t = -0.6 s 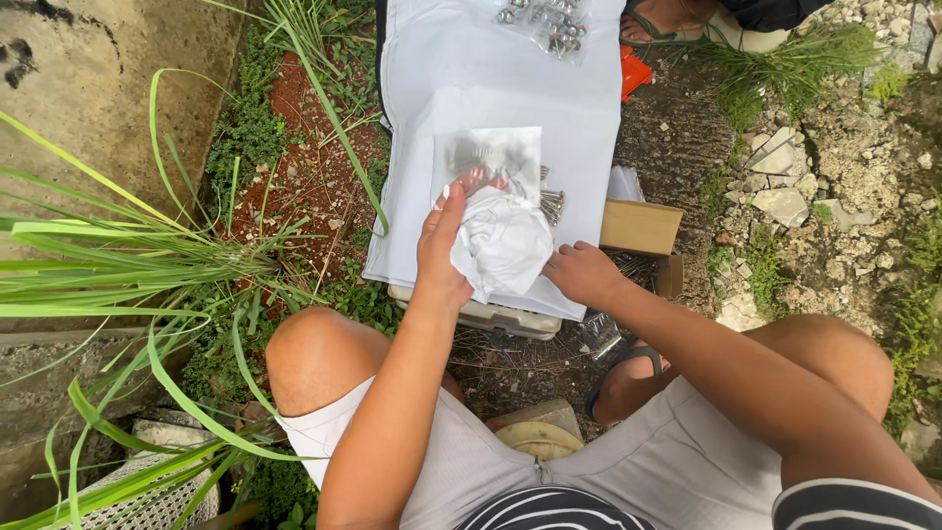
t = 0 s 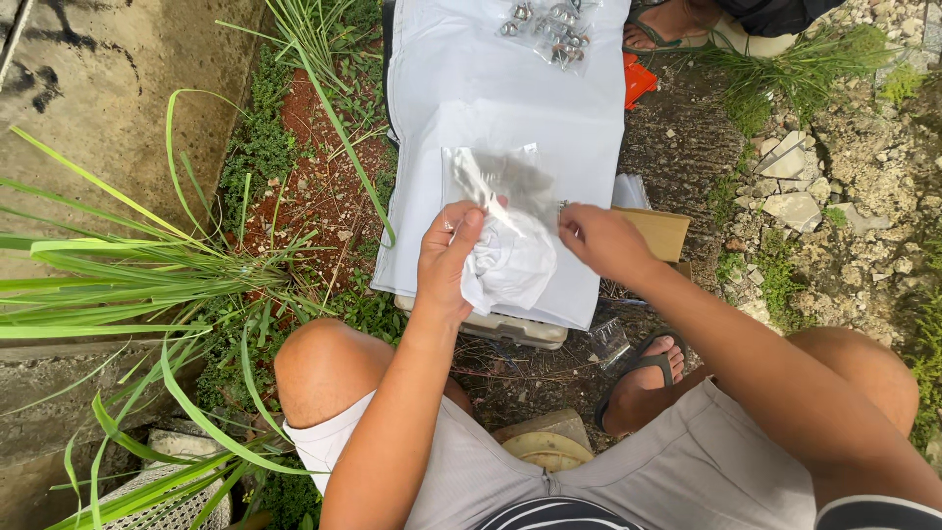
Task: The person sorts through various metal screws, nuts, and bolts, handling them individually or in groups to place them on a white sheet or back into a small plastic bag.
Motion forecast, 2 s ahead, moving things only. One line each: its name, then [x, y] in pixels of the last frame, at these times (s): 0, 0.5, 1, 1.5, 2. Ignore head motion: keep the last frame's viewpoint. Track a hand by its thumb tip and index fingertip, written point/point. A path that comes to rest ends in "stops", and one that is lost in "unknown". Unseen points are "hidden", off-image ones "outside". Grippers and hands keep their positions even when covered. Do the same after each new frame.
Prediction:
small clear plastic bag: [500, 184] [516, 197] [521, 207] [513, 207] [508, 204]
crumpled white cloth: [509, 262] [527, 269] [563, 299] [550, 280] [549, 277]
long metal screw: [564, 212] [597, 225] [599, 231] [590, 222] [581, 213]
left hand: [480, 219]/[488, 219] [508, 227]/[515, 228] [532, 250]/[545, 234] [516, 239]/[526, 239] [520, 238]/[527, 234]
right hand: [564, 238]/[563, 234] [590, 215]/[572, 222] [561, 246]/[565, 248] [626, 182]/[599, 185] [597, 232]/[601, 212]

